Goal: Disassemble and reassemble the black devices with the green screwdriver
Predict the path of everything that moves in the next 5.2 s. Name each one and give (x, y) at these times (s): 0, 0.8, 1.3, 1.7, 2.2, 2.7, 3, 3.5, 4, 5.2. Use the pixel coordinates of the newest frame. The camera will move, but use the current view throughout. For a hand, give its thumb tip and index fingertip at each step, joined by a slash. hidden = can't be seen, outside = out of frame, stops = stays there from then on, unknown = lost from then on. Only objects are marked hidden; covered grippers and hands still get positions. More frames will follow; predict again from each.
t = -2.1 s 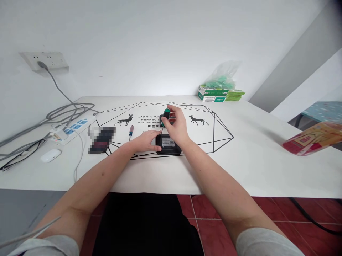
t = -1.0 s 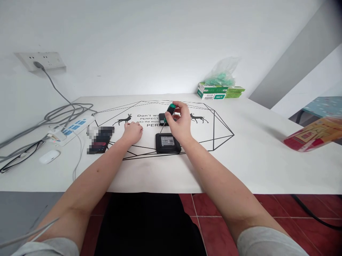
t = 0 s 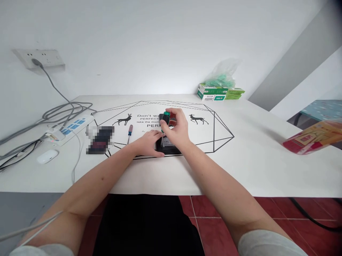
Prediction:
green and black screwdriver: (166, 121) (161, 126) stops
right hand: (162, 123)/(164, 112) (156, 127)/(159, 119) (159, 124)/(159, 119) (163, 124)/(158, 120) (166, 122)/(157, 123) (158, 125)/(158, 122) (163, 123)/(156, 118) (167, 121)/(157, 122) (155, 126)/(163, 121) (156, 127)/(160, 118)

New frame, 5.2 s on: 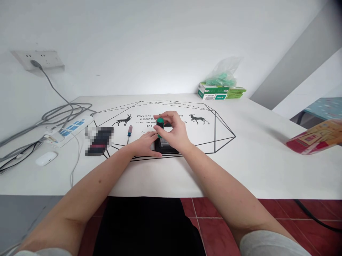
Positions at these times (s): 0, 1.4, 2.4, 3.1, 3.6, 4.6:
green and black screwdriver: (160, 127) (166, 121) (173, 118) (190, 135) (189, 133) (189, 133)
small red and blue screwdriver: (129, 132) (129, 132) hidden (132, 126) (134, 128) (139, 122)
black device cover with label: (167, 143) (167, 143) (167, 142) (167, 142) (166, 142) (159, 140)
black device case shell: (167, 148) (167, 148) (168, 147) (168, 147) (166, 148) (159, 145)
left hand: (163, 157)/(165, 136) (162, 151)/(163, 138) (140, 130)/(143, 133) (133, 127)/(132, 127) (133, 118)/(132, 121) (140, 117)/(133, 110)
right hand: (155, 127)/(160, 118) (164, 119)/(166, 113) (174, 111)/(178, 107) (187, 128)/(185, 126) (170, 153)/(163, 134) (162, 154)/(155, 132)

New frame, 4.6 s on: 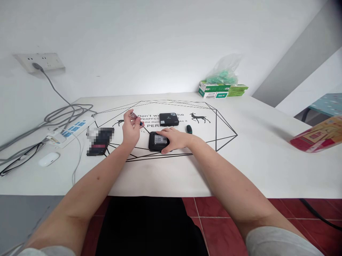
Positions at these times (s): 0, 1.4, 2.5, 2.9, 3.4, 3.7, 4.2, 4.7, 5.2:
small red and blue screwdriver: (139, 122) (138, 127) (133, 131) stops
black device cover with label: (160, 140) (160, 142) (161, 141) (161, 141) (163, 133) (168, 135) (168, 154) (163, 159) (164, 159)
black device case shell: (160, 145) (160, 147) (160, 147) (161, 146) (164, 146) (161, 143) (160, 139) stops
left hand: (140, 117)/(133, 110) (141, 124)/(132, 116) (137, 133)/(136, 127) (155, 154)/(158, 131) (158, 154)/(157, 127) (157, 151)/(158, 134) (156, 148)/(155, 133) stops
right hand: (162, 154)/(155, 132) (164, 155)/(154, 133) (155, 154)/(149, 134) (155, 152)/(152, 137) (156, 141)/(154, 126) (166, 126)/(160, 122) (178, 163)/(171, 147) (178, 173)/(165, 155) (157, 137)/(155, 138)

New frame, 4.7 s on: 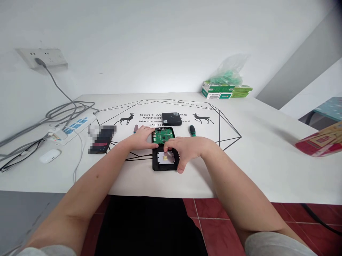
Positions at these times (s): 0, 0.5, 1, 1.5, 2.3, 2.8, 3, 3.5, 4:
green and black screwdriver: (193, 132) (193, 132) (193, 132) (193, 132) (193, 132) (193, 132) (194, 133) (197, 135) (160, 132)
green circuit board: (164, 136) (162, 138) (162, 138) (163, 129) (183, 131) (180, 133) (180, 133) (181, 134) hidden
left hand: (158, 146)/(157, 131) (157, 146)/(157, 131) (159, 145)/(157, 135) (147, 130)/(158, 125) (156, 141)/(153, 134) (154, 140)/(152, 132) (155, 139)/(152, 132) (162, 168)/(157, 156) (162, 162)/(159, 148)
right hand: (180, 174)/(167, 155) (159, 137)/(157, 137) (158, 137)/(157, 136) (162, 122)/(167, 125) (185, 125)/(185, 123) (184, 128)/(185, 126) (184, 127)/(186, 126) (193, 131)/(197, 127) (162, 121)/(164, 111)

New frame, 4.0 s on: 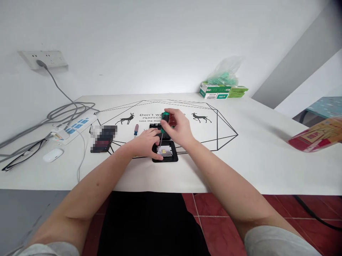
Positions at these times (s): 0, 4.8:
right hand: (162, 120)/(163, 111) (164, 120)/(156, 117)

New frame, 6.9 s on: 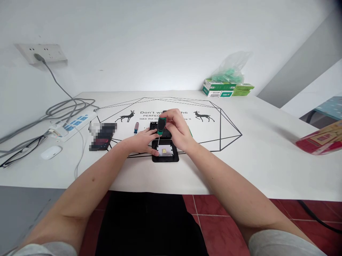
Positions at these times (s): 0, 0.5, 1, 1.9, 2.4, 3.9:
green and black screwdriver: (161, 126) (163, 125) (162, 125) (172, 116) (167, 120) (160, 133)
right hand: (167, 121)/(159, 119) (163, 123)/(161, 115) (160, 124)/(159, 113) (170, 114)/(176, 105) (165, 119)/(168, 110) (155, 131)/(158, 122)

